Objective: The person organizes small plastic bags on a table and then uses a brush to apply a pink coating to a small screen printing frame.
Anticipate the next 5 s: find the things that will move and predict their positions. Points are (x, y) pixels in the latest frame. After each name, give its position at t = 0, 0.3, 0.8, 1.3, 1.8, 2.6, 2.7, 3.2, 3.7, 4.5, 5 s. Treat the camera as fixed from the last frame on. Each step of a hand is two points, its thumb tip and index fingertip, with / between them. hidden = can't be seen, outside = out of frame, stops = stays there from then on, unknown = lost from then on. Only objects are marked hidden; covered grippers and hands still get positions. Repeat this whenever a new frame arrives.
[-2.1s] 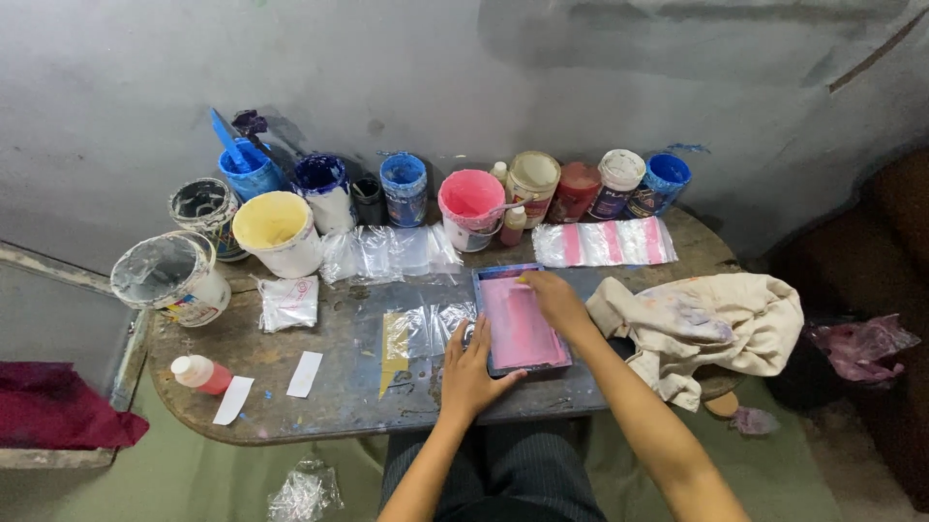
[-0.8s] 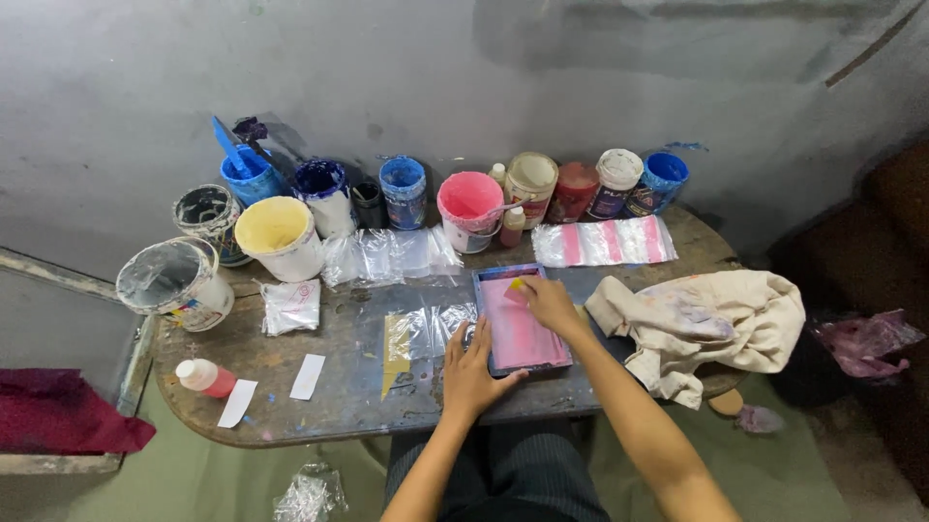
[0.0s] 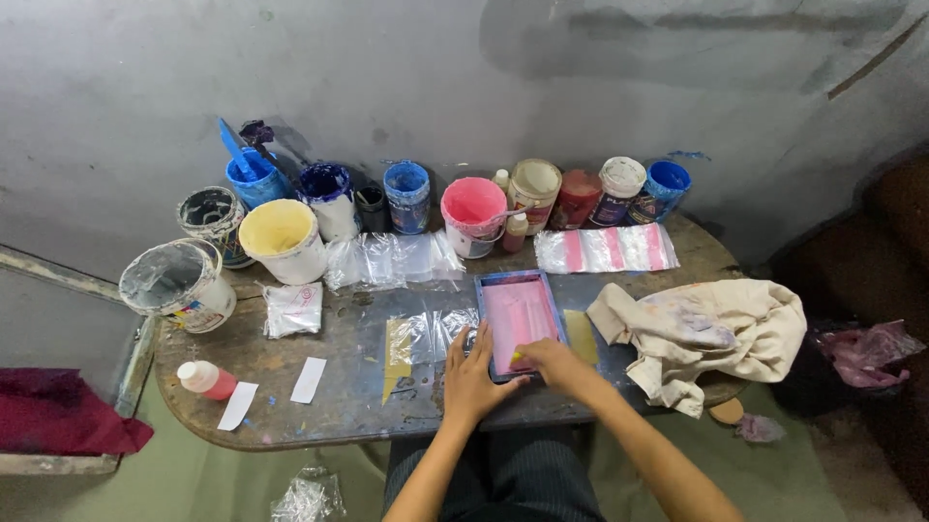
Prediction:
small yellow squeegee: (518, 358) (511, 290) (513, 331) (517, 319) (512, 309) (520, 291) (518, 291) (520, 354) (512, 290) (522, 340) (522, 289)
right hand: (527, 359)/(513, 354) (518, 291)/(507, 291) (526, 332)/(509, 331) (527, 322)/(514, 317) (530, 310)/(511, 308) (533, 293)/(517, 292) (533, 296)/(515, 295) (530, 350)/(514, 349) (521, 292)/(508, 289) (530, 343)/(517, 340) (536, 286)/(522, 288)

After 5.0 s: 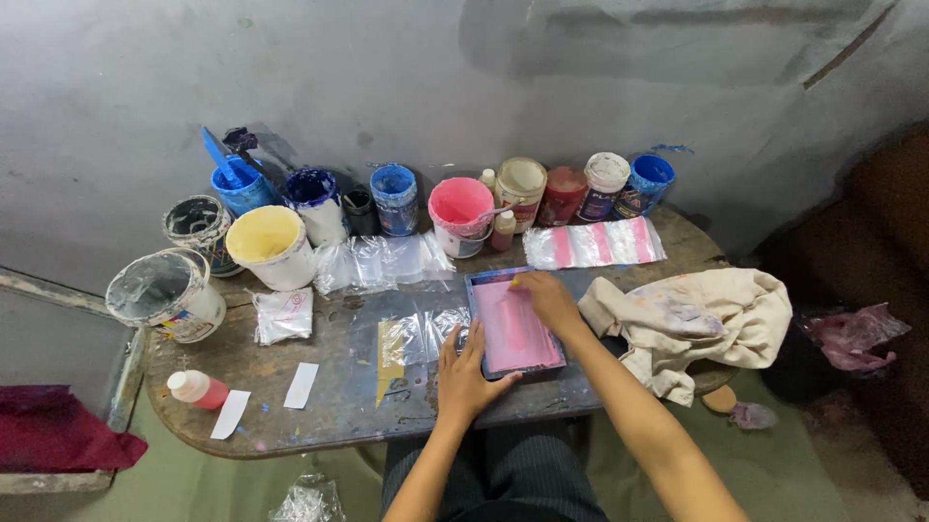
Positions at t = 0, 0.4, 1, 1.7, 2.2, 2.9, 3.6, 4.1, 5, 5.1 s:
small yellow squeegee: (514, 286) (526, 322) (511, 329) (499, 299) (516, 340) (503, 304) (514, 297) (513, 314) (497, 288) (498, 296)
left hand: (522, 378)/(482, 327) (522, 377)/(482, 325) (520, 378)/(483, 327) (482, 314)/(477, 290) stops
right hand: (527, 282)/(513, 285) (542, 320)/(523, 320) (520, 328)/(516, 324) (510, 302)/(501, 303) (528, 342)/(519, 340) (515, 302)/(497, 301) (525, 296)/(512, 293) (531, 315)/(511, 313) (507, 287)/(491, 286) (511, 293)/(493, 293)

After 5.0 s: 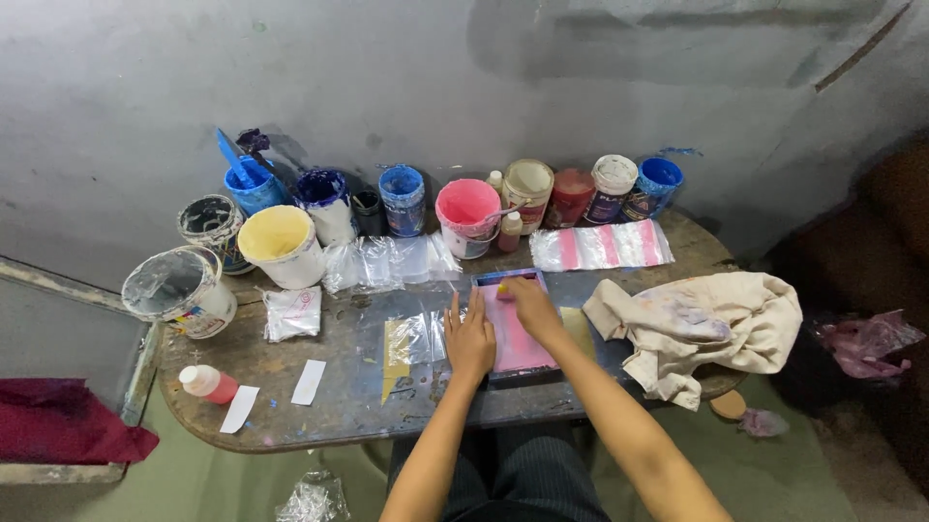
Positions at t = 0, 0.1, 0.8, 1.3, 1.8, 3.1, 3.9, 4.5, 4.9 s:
small yellow squeegee: (502, 290) (503, 298) (519, 319) (518, 298) (534, 354) (501, 296) (506, 292) (507, 325) (511, 280)
right hand: (512, 290)/(496, 289) (516, 296)/(498, 296) (531, 325)/(515, 322) (531, 296)/(514, 297) (546, 352)/(530, 350) (513, 296)/(496, 296) (509, 291)/(500, 289) (520, 321)/(503, 321) (518, 279)/(505, 277)

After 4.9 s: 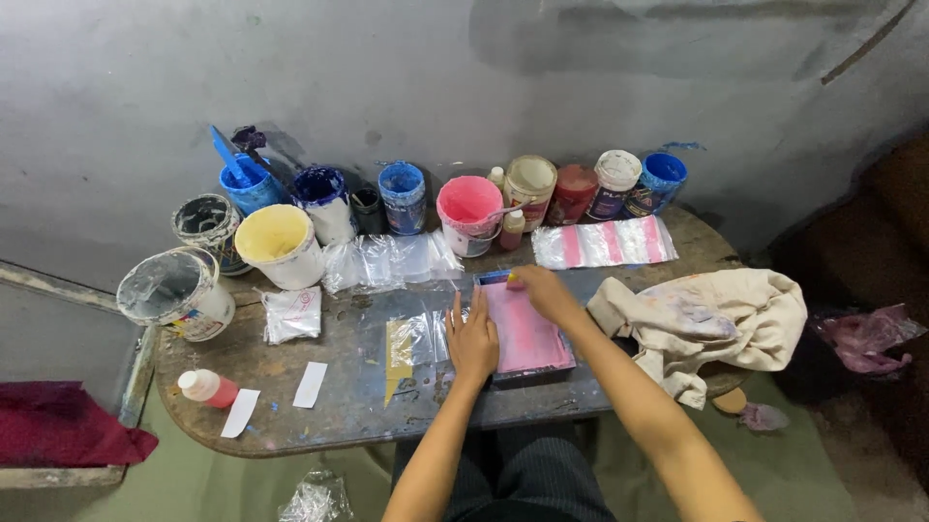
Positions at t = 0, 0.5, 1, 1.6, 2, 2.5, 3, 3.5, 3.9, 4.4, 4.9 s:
small yellow squeegee: (514, 278) (521, 340) (525, 277) (534, 311) (542, 340) (533, 350) (523, 331) (513, 299) (525, 353) (503, 281) (513, 339)
right hand: (521, 277)/(508, 276) (535, 337)/(518, 338) (533, 274)/(523, 272) (549, 310)/(529, 308) (560, 342)/(540, 339) (539, 348)/(530, 345) (529, 328)/(520, 325) (527, 301)/(510, 298) (538, 353)/(522, 348) (512, 280)/(500, 280) (525, 338)/(509, 337)

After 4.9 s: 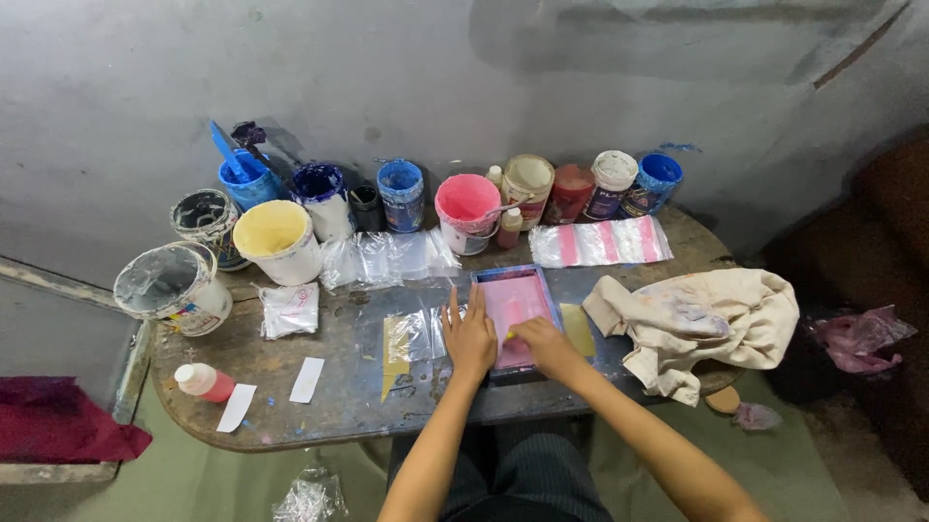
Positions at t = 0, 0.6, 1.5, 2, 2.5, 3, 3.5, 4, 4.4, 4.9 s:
small yellow squeegee: (509, 336) (507, 285) (523, 285) (528, 311) (542, 351) (520, 346) (519, 313) (515, 322) (519, 319) (515, 300)
right hand: (521, 336)/(506, 335) (517, 285)/(504, 282) (530, 284)/(520, 281) (546, 312)/(526, 308) (550, 353)/(538, 350) (523, 345)/(520, 349) (524, 312)/(516, 309) (528, 325)/(512, 322) (527, 320)/(517, 317) (527, 302)/(509, 298)

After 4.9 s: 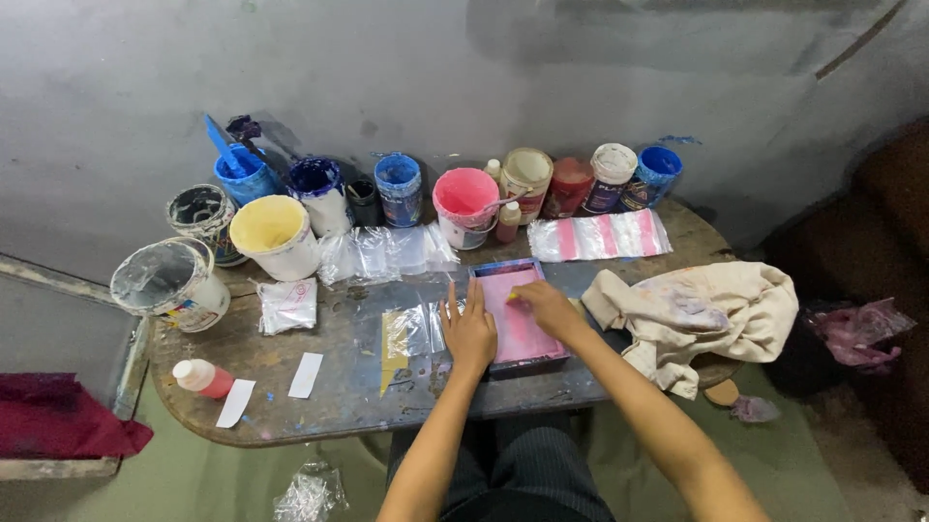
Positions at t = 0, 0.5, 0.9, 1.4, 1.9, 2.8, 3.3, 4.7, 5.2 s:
small yellow squeegee: (514, 296) (530, 345) (529, 342) (536, 325) (511, 287) (533, 356) (546, 350) stops
left hand: (483, 314)/(479, 282) (483, 313)/(479, 282) (483, 311)/(479, 281) (483, 312)/(479, 282) (485, 313)/(479, 283) (482, 309)/(478, 282) (437, 318)/(427, 301) (428, 334)/(417, 318) (427, 335)/(417, 319)
right hand: (526, 297)/(508, 294) (540, 344)/(527, 340) (530, 341)/(524, 341) (537, 322)/(529, 325) (520, 286)/(506, 286) (534, 359)/(523, 350) (554, 324)/(563, 318) stops

